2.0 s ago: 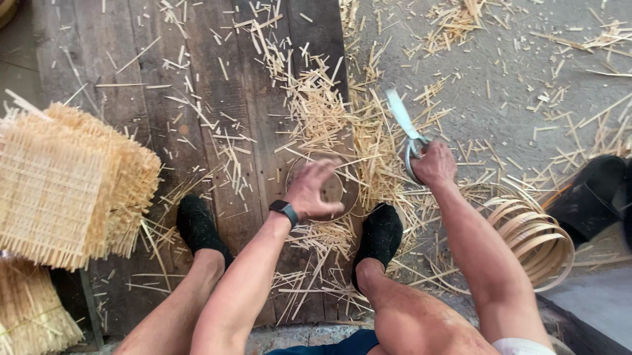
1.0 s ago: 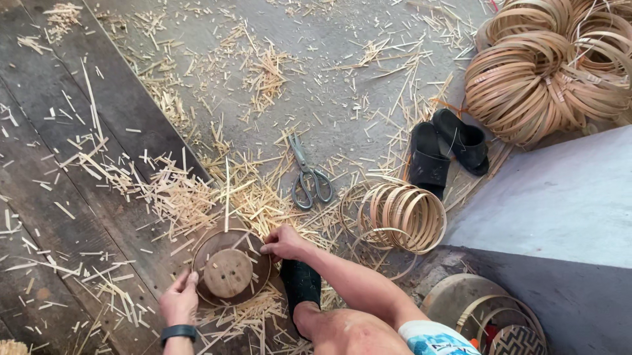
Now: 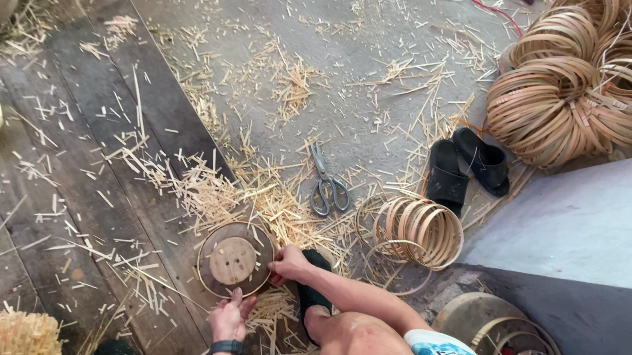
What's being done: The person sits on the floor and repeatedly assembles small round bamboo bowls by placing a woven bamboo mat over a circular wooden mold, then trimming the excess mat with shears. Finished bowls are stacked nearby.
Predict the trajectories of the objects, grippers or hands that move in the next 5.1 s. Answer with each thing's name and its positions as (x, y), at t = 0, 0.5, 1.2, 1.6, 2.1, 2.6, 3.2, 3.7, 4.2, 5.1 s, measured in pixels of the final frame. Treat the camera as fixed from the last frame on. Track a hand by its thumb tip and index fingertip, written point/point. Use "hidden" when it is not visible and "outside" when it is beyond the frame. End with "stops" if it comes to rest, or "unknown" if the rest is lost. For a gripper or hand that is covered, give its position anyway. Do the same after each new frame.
round wooden mold: (234, 260) (259, 252) (294, 249) (266, 268) (217, 267) (209, 260) hidden hidden hidden hidden
round woven bamboo bowl: (235, 260) (247, 244) (174, 277) (27, 103) stops
woven bamboo mat (bowl body): hidden hidden hidden hidden outside outside (181, 280) (186, 269) (202, 272) (202, 272)
left hand: (234, 289)/(233, 292) (236, 261)/(233, 246) (152, 286)/(159, 288) (238, 267)/(247, 272) outside outside (233, 309)/(230, 293) (179, 290)/(172, 287) (144, 308)/(128, 309) (237, 266)/(231, 248)
right hand: (268, 263)/(272, 268) (253, 263)/(264, 239) (317, 246)/(301, 237) (284, 255)/(268, 256) (250, 266)/(251, 274) (248, 264)/(247, 271) (241, 246)/(244, 243) (240, 246)/(245, 238) (432, 221)/(464, 211) (329, 222)/(313, 218)

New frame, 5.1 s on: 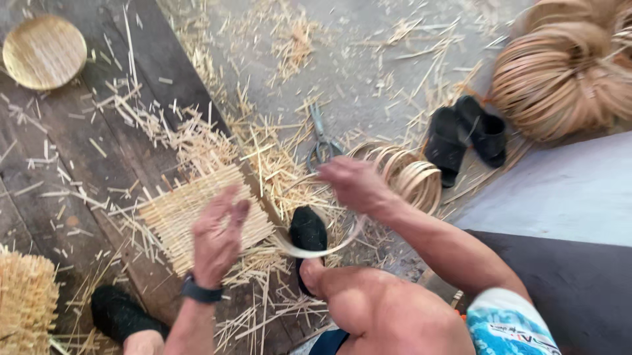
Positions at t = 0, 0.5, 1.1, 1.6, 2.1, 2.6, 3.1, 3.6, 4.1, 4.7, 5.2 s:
thin bamboo hoop: (318, 219) (271, 267) (246, 231) (178, 198) (205, 215) (205, 216) (201, 215) (226, 209) (219, 213) stops
left hand: (242, 208)/(236, 190) (170, 184)/(214, 227) (165, 186)/(205, 195) (96, 200)/(115, 214) (119, 193)/(116, 226) (132, 191)/(131, 223) (133, 206)/(147, 224) (188, 229)/(181, 225) (186, 232)/(177, 226) (174, 234)/(167, 224) (182, 224)/(177, 222)
right hand: (332, 174)/(316, 169) (220, 232)/(219, 222) (210, 194)/(208, 160) (240, 141)/(237, 170) (231, 159)/(264, 186) (240, 153)/(268, 177) (245, 178)/(247, 183) (256, 187)/(255, 182) (250, 193)/(252, 188) (247, 197)/(248, 193) (248, 188)/(248, 181)

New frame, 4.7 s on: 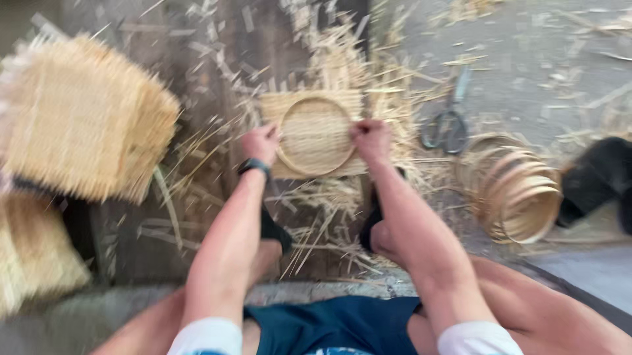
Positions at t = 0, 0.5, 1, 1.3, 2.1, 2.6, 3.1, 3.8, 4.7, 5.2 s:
metal shears: (451, 113) (451, 113) (451, 113) (451, 113) (451, 113) (451, 113) (451, 113) (451, 113) (427, 148) (378, 139)
round wooden mold: hidden hidden hidden hidden hidden hidden hidden (337, 105) (334, 145) (325, 146)
woven bamboo mat (bowl body): (313, 133) (313, 133) (313, 133) (344, 126) (339, 134) (337, 145) (331, 139) (331, 130) (331, 139) (322, 142)
thin bamboo hoop: (316, 135) (319, 131) (318, 135) (332, 131) (332, 139) (336, 147) (330, 142) hidden (330, 145) (322, 146)
left hand: (275, 134)/(273, 122) (284, 128)/(280, 124) (283, 132)/(277, 127) (324, 87)/(323, 75) (325, 89)/(324, 89) (329, 99)/(326, 99) (327, 95)/(324, 99) (325, 150)/(333, 125) (344, 167)/(346, 121) (346, 161)/(314, 120)
right hand: (351, 131)/(353, 127) (357, 122)/(360, 115) (358, 121)/(360, 122) (330, 159)/(331, 164) (335, 165)/(333, 175) (339, 177)/(336, 187) (341, 92)/(346, 96) (487, 115)/(492, 113) (407, 156)/(421, 162) (398, 142)/(406, 140)

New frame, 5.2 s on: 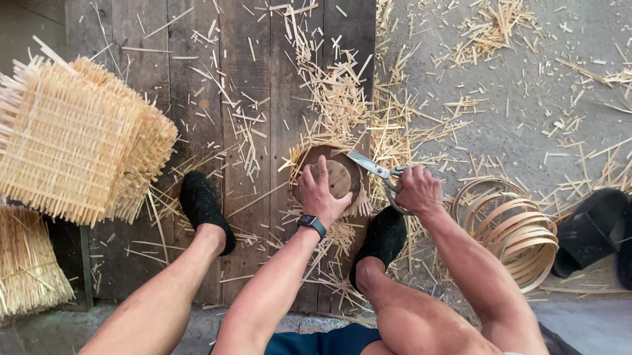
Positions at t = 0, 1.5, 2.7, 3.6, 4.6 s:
metal shears: (383, 175) (373, 162) (372, 169) (407, 166) (426, 180)
round wooden mold: (331, 179) (334, 181) (329, 184) (312, 189) (339, 186)
woven bamboo mat (bowl body): (327, 179) (332, 179) (328, 182) (315, 185) (338, 186)
thin bamboo hoop: (328, 179) (333, 179) (329, 182) (315, 187) (338, 186)
left hand: (350, 194)/(321, 154) (340, 202)/(345, 161) (339, 207)/(336, 161) (317, 158)/(304, 154) (350, 203)/(345, 162)
right hand: (402, 178)/(410, 177) (388, 169)/(401, 161) (391, 177)/(403, 171) (396, 178)/(414, 175) (424, 188)/(433, 190)

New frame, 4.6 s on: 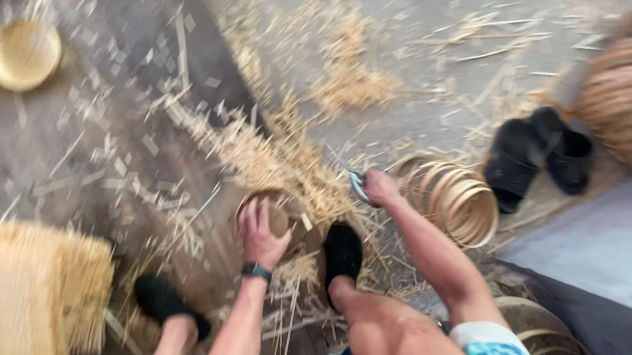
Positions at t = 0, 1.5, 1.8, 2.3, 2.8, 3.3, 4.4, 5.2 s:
metal shears: (354, 177) (314, 188) (300, 196) (345, 157) stops
round wooden mold: (274, 221) (269, 228) (273, 232) (276, 234) (282, 236) (282, 234) (264, 213) (297, 211)
woven bamboo mat (bowl body): (272, 221) (276, 227) (279, 231) (283, 233) (288, 235) (285, 234) (255, 208) (289, 206)
thin bamboo hoop: (272, 221) (276, 227) (279, 231) (283, 233) (288, 235) (285, 234) (258, 208) (292, 206)
left hand: (292, 230)/(267, 198) (286, 248)/(275, 207) (283, 259)/(287, 214) (265, 198)/(257, 192) (283, 196)/(279, 195) (249, 239)/(242, 238) (240, 238)/(233, 226) (269, 214)/(268, 199)
right hand: (356, 184)/(365, 183) (330, 185)/(340, 180) (318, 199)/(327, 181) (327, 193)/(333, 181) (301, 217)/(306, 217) (307, 231)/(313, 228) (278, 221)/(295, 197) (295, 226)/(308, 205)

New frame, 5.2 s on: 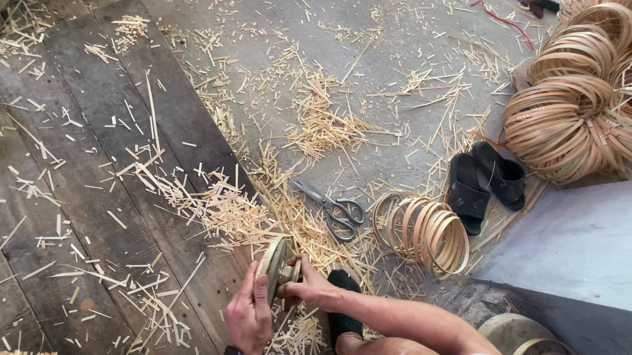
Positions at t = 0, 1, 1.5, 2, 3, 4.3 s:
round wooden mold: (282, 273) (293, 276) (238, 292) (237, 283) hidden hidden
woven bamboo mat (bowl body): (269, 268) (62, 102) stops
thin bamboo hoop: (272, 268) (62, 102) stops
square woven bamboo mat: hidden hidden outside outside (239, 282) (242, 319)
left hand: (258, 283)/(252, 266) (254, 272)/(262, 268) outside outside (210, 313)/(204, 310) (226, 280)/(241, 270)
right hand: (285, 290)/(292, 264) (309, 271)/(292, 269) (275, 293)/(271, 291) (284, 287)/(280, 290) (274, 270)/(276, 260) (339, 276)/(331, 248)

